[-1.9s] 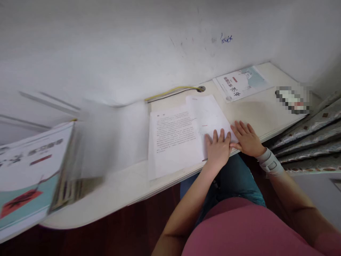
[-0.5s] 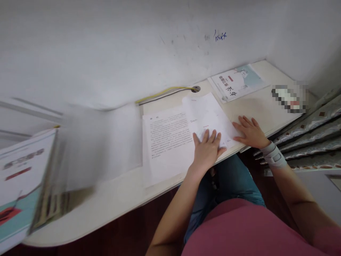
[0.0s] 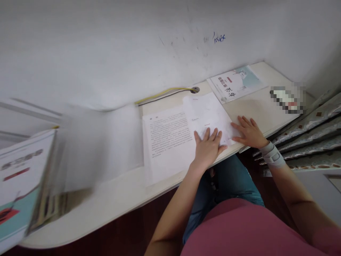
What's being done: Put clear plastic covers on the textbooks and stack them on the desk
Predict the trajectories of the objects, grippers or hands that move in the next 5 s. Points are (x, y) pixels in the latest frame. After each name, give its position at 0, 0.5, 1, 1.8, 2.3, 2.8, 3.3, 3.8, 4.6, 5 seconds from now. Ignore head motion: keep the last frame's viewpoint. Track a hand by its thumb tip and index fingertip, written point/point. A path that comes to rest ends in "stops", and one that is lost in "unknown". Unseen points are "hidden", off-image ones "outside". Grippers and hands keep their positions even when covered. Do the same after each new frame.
pink history textbook: (190, 135) (190, 134) (191, 134) (194, 131) (197, 131) (196, 134) (194, 135) (195, 135) (197, 133) (199, 133)
clear plastic book cover: (188, 137) (189, 136) (190, 136) (193, 133) (195, 133) (194, 136) (192, 137) (193, 137) (194, 135) (196, 135)
left hand: (226, 145)/(222, 131) (230, 144)/(226, 131) (231, 140)/(225, 129) (233, 136)/(224, 124) (224, 133)/(218, 119) (207, 144)/(198, 133) (206, 145)/(196, 134) (203, 145)/(195, 136) (154, 161)/(148, 152) (150, 165)/(146, 154)
right hand: (233, 138)/(232, 123) (236, 134)/(234, 122) (237, 133)/(236, 122) (239, 110)/(239, 113) (241, 114)/(241, 108) (209, 149)/(211, 133) (215, 147)/(218, 131) (217, 142)/(221, 128) (206, 150)/(210, 132) (210, 149)/(214, 131)

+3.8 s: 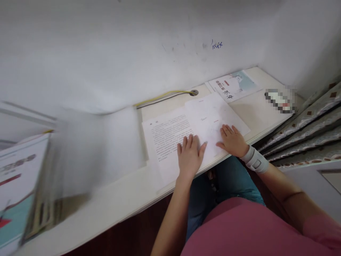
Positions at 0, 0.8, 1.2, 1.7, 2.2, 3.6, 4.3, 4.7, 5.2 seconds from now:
pink history textbook: (196, 136) (197, 134) (199, 134) (200, 132) (202, 133) (205, 128) (223, 128) stops
clear plastic book cover: (193, 138) (195, 136) (196, 136) (196, 134) (198, 134) (190, 131) (194, 137) stops
left hand: (204, 146)/(196, 137) (155, 163)/(149, 154) (151, 167)/(146, 157) (150, 168)/(145, 156) (150, 167)/(147, 154) (152, 144)/(147, 141) (135, 172)/(122, 162) (210, 148)/(202, 140) (213, 146)/(202, 138)
right hand: (217, 142)/(220, 129) (207, 150)/(210, 133) (211, 149)/(214, 132) (216, 150)/(220, 136) (221, 145)/(225, 133) (161, 162)/(160, 140) (248, 119)/(243, 116) (246, 123)/(243, 116) (244, 114)/(242, 120)

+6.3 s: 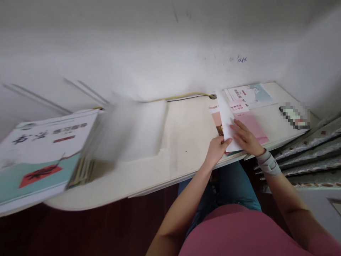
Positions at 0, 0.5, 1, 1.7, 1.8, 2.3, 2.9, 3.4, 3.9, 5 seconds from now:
pink history textbook: (238, 127) (230, 126) (226, 128) (224, 129) (224, 129) (228, 129) (230, 130) (229, 131) (229, 130) (224, 130)
clear plastic book cover: (212, 132) (198, 133) (195, 136) (195, 136) (195, 136) (197, 138) (202, 135) (203, 134) (205, 134) (216, 132)
left hand: (232, 138)/(230, 147) (192, 146)/(183, 138) (192, 147)/(179, 138) (197, 148)/(183, 140) (198, 148)/(184, 141) (203, 152)/(188, 141) (202, 153)/(202, 145) (202, 153)/(202, 148) (202, 153)/(202, 150) (226, 144)/(214, 132)
right hand: (233, 136)/(227, 126) (207, 145)/(204, 136) (204, 150)/(201, 139) (203, 156)/(201, 145) (204, 151)/(200, 146) (200, 127)/(192, 126) (194, 118)/(190, 115) (191, 119)/(188, 114) (192, 120)/(188, 114) (228, 139)/(227, 128)

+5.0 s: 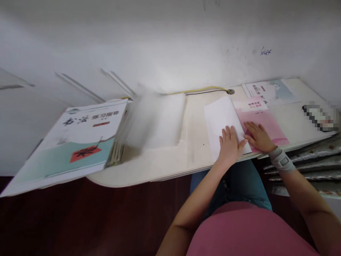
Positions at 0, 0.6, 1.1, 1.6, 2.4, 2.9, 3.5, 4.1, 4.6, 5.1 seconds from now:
pink history textbook: (242, 126) (239, 127) (239, 128) (237, 128) (236, 128) (235, 130) (235, 134) (228, 139) stops
clear plastic book cover: (234, 127) (234, 128) (234, 128) (233, 129) (232, 130) (232, 131) (221, 143) (227, 140) (229, 139) (228, 136)
left hand: (244, 140)/(232, 127) (237, 145)/(223, 133) (252, 141)/(235, 129) (245, 143)/(228, 133) (211, 145)/(204, 134) (185, 147)/(184, 142) (220, 143)/(207, 126) (221, 138)/(215, 127) (201, 125)/(192, 117) (195, 114)/(194, 110)
right hand: (245, 136)/(244, 124) (243, 136)/(242, 125) (244, 136)/(243, 126) (243, 137)/(242, 126) (239, 138)/(237, 128) (229, 158)/(231, 142) (241, 161)/(236, 151) (259, 138)/(261, 127) (255, 123)/(257, 123) (250, 105)/(249, 109)

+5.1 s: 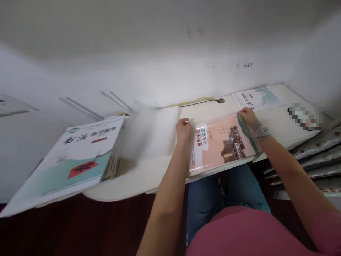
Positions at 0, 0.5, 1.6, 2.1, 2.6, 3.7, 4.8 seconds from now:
pink history textbook: (223, 144) (221, 141) (220, 139) (218, 139) stops
clear plastic book cover: (222, 142) (220, 140) (220, 139) (217, 139) stops
left hand: (188, 124)/(188, 120) (186, 122)/(188, 117) (200, 131)/(194, 126) (225, 133)/(220, 123) (208, 128)/(202, 122) (190, 124)/(188, 119) (188, 124)/(185, 122)
right hand: (239, 112)/(239, 115) (236, 112)/(232, 108) (229, 124)/(230, 116) (208, 122)/(210, 124) (219, 126)/(218, 120) (229, 117)/(229, 119) (233, 111)/(239, 118)

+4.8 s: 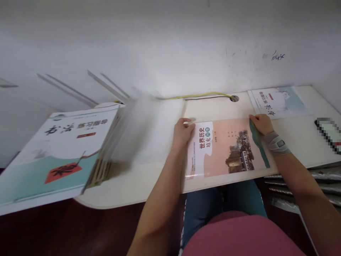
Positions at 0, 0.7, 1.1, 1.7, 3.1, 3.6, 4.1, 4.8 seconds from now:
pink history textbook: (226, 148) (227, 147) (229, 148) (228, 151) hidden (284, 105) stops
clear plastic book cover: (225, 146) (227, 147) (228, 147) (227, 151) hidden (284, 105) stops
clear plastic book cover: (152, 130) (152, 130) (152, 130) (152, 130) (152, 130) (152, 130) (151, 133) (189, 139)
left hand: (195, 125)/(191, 121) (192, 126)/(192, 125) (192, 124)/(190, 123) (196, 151)/(196, 152) unknown
right hand: (249, 115)/(254, 125) (250, 117)/(254, 122) (252, 117)/(254, 121) (251, 118)/(252, 121) (273, 132)/(272, 137) (274, 133)/(275, 139) (273, 136)/(276, 143) (213, 171)/(229, 146)

